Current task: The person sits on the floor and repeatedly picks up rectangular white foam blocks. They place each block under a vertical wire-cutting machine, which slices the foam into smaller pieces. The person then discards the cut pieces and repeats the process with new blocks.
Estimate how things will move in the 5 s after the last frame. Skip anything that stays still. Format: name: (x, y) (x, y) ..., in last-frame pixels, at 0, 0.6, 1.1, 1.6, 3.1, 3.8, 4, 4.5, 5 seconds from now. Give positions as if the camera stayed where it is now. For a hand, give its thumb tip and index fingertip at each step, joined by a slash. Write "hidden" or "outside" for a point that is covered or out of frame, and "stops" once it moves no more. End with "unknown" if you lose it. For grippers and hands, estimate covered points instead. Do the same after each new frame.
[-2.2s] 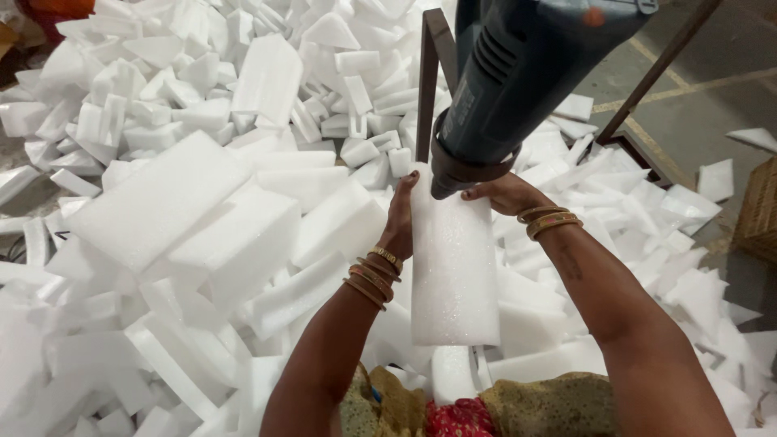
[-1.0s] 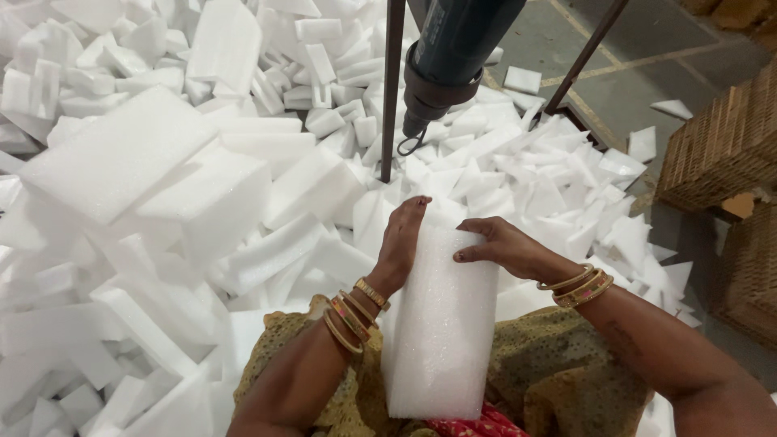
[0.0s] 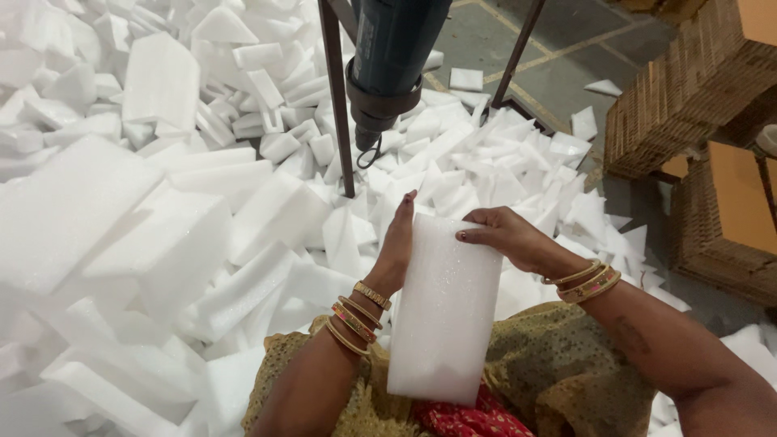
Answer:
white foam U-shaped channel: (446, 308) (477, 220) (466, 245) (482, 251) outside outside outside outside outside
wide white foam sheet: hidden hidden hidden hidden hidden (76, 406) (76, 406) (76, 406) (92, 396)
left hand: (406, 199)/(418, 191) (397, 191)/(408, 198) (411, 197)/(444, 209) (437, 237)/(411, 200) (8, 237)/outside outside outside (125, 371)/(84, 377) (175, 381)/(123, 401)
right hand: (459, 236)/(454, 233) (488, 275)/(497, 254) (492, 333)/(493, 325) (504, 251)/(518, 200) (451, 294)/(433, 275) (473, 281)/(460, 269) (478, 289)/(463, 272) (477, 288)/(463, 270) (440, 281)/(421, 264)

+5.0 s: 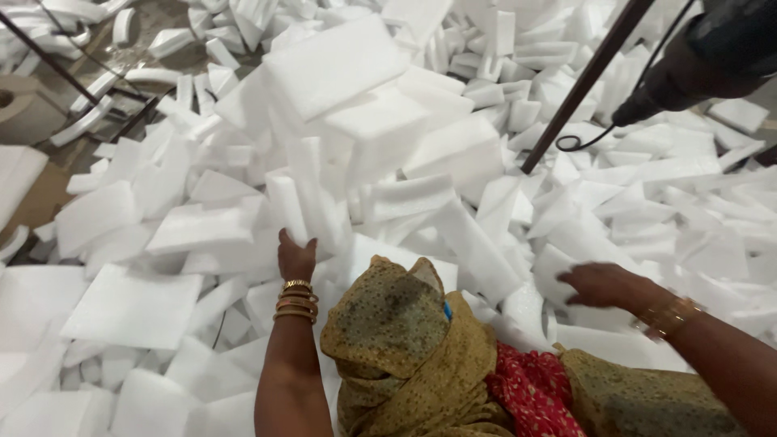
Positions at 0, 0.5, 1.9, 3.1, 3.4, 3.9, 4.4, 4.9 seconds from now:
wide white foam sheet: (288, 209) (341, 181) (417, 196) (714, 282) (659, 284) (725, 283) (656, 326) (705, 366)
narrow white foam sheet: (476, 250) (472, 246) (613, 276) hidden hidden (573, 262) (583, 295) (627, 330)
left hand: (316, 238)/(281, 229) (313, 238)/(284, 211) (350, 207)/(361, 201) (545, 247)/(545, 247) (530, 269)/(526, 265) (529, 255)/(525, 211) (552, 269)/(529, 237) (581, 295)/(568, 256)
right hand: (567, 305)/(557, 278) (483, 266)/(503, 248) (621, 291)/(617, 276) (590, 325)/(588, 304) (684, 289)/(642, 269) (728, 289)/(747, 258) (620, 316)/(624, 280) (674, 299)/(645, 250)

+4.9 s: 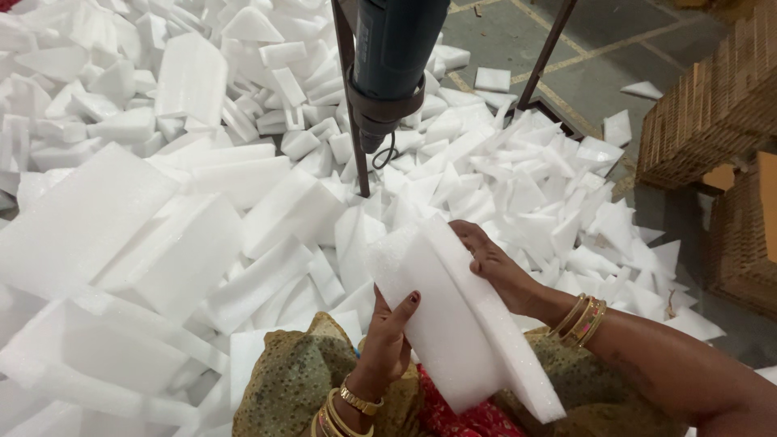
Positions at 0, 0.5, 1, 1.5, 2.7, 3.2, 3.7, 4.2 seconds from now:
wide white foam sheet: (492, 316) (484, 307) (484, 310) (480, 312) (468, 301) stops
narrow white foam sheet: (435, 318) (442, 328) (444, 331) (438, 329) (427, 318) stops
left hand: (416, 294)/(399, 261) (413, 293)/(400, 262) (409, 290)/(399, 265) (411, 294)/(391, 260) (412, 289)/(359, 253) (408, 291)/(353, 246) (407, 295)/(351, 250) (407, 290)/(358, 248)
right hand: (472, 261)/(449, 226) (458, 250)/(443, 220) (452, 254)/(435, 225) (451, 259)/(434, 226) (440, 241)/(427, 219) (437, 242)/(423, 217) stops

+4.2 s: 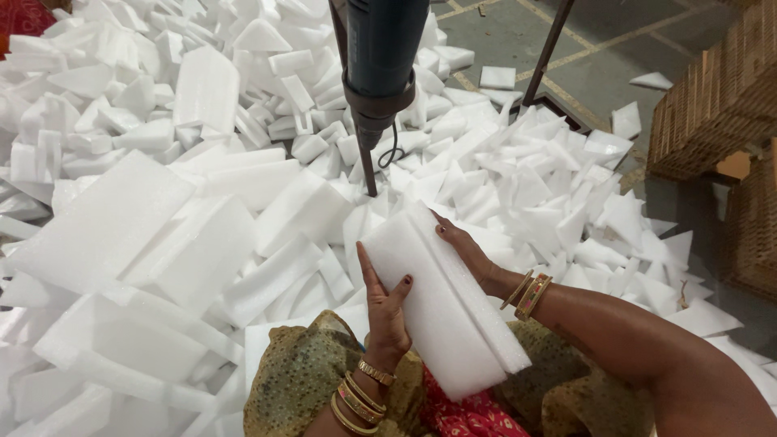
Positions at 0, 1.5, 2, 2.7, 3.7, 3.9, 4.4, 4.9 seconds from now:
wide white foam sheet: (471, 288) (419, 184) (452, 241) (468, 270) (427, 232) (440, 223) (473, 265) (448, 301)
narrow white foam sheet: (431, 306) (381, 198) (413, 260) (429, 284) (418, 253) (435, 245) (422, 273) (406, 308)
left hand: (411, 280)/(363, 243) (359, 172)/(319, 148) (393, 232)/(345, 189) (415, 254)/(370, 213) (392, 223)/(375, 228) (403, 223)/(389, 226) (436, 245)/(427, 225) (398, 211)/(408, 226)
right hand: (437, 228)/(421, 212) (392, 133)/(368, 157) (420, 186)/(408, 173) (442, 220)/(432, 189) (500, 258)/(512, 290) (505, 250)/(500, 258) (526, 208)/(512, 203) (453, 231)/(439, 225)

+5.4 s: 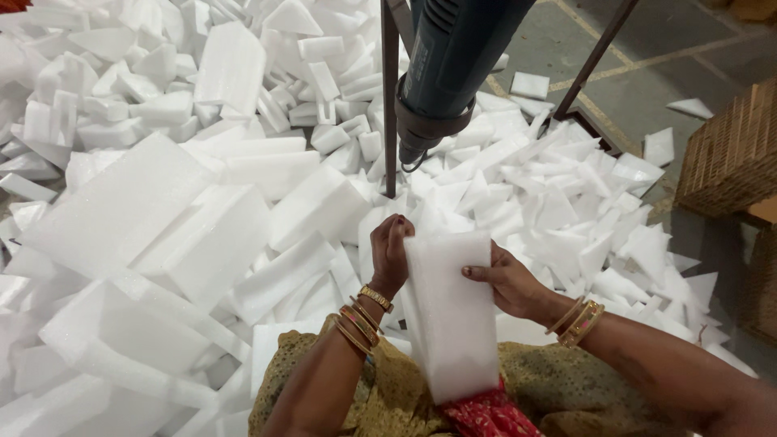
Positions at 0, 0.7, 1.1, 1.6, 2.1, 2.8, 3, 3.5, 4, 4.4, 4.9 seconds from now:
wide white foam sheet: (455, 316) (437, 295) (431, 256) (431, 221) (422, 240) (408, 307) (404, 317) (399, 319) (400, 317) (402, 316) (406, 312)
narrow white foam sheet: (416, 318) (401, 297) (399, 253) (402, 216) (394, 239) (374, 314) (370, 317) (361, 326) (362, 326) (365, 324) (370, 320)
dark blue heat gun: (455, 58) (455, 58) (455, 58) (455, 58) (455, 58) (455, 58) (455, 58) (446, 46) (438, 60) (443, 57) (447, 59)
left hand: (398, 221)/(406, 237) (385, 215)/(394, 222) (381, 189)/(393, 195) (384, 159)/(394, 166) (377, 170)/(388, 181) (360, 200)/(373, 226) (351, 206)/(368, 233) (343, 212)/(358, 238) (342, 208)/(358, 237) (346, 207)/(361, 236) (346, 205)/(361, 231)
right hand: (466, 270)/(458, 244) (453, 258)/(440, 243) (445, 223)/(434, 212) (446, 195)/(437, 178) (432, 209)/(422, 198) (426, 237)/(421, 245) (503, 149)/(522, 118) (423, 48)/outside (431, 35)/outside (441, 46)/outside (447, 49)/outside

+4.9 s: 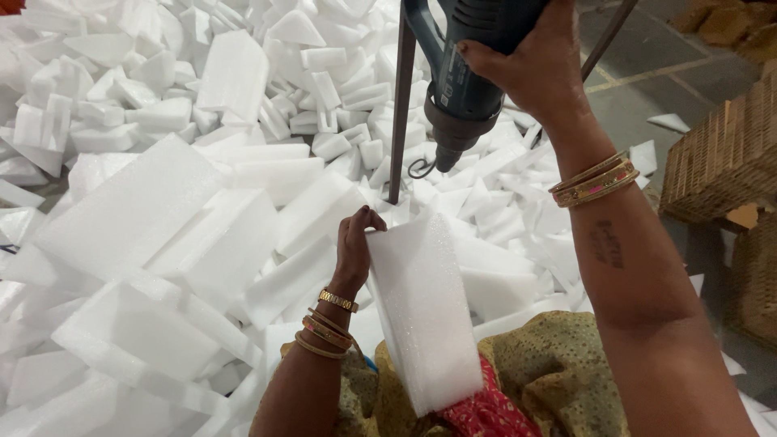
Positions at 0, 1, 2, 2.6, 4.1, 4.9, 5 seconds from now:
wide white foam sheet: (426, 313) (419, 306) (468, 288) (502, 288) (469, 284) (467, 248) (473, 275)
narrow white foam sheet: (390, 323) (385, 317) (437, 307) (468, 293) (438, 289) (433, 255) (435, 280)
left hand: (364, 208)/(378, 233) (351, 206)/(369, 233) (420, 239)/(379, 221) (487, 274)/(446, 231) (432, 237)/(415, 206) (410, 183)/(431, 171) (416, 211)/(421, 200)
right hand: (476, 52)/outside (521, 137)/(546, 118) (478, 292)/(468, 263) (512, 287)/(495, 265) (470, 217)/(461, 200) (467, 180)/(464, 172) (472, 205)/(468, 191)

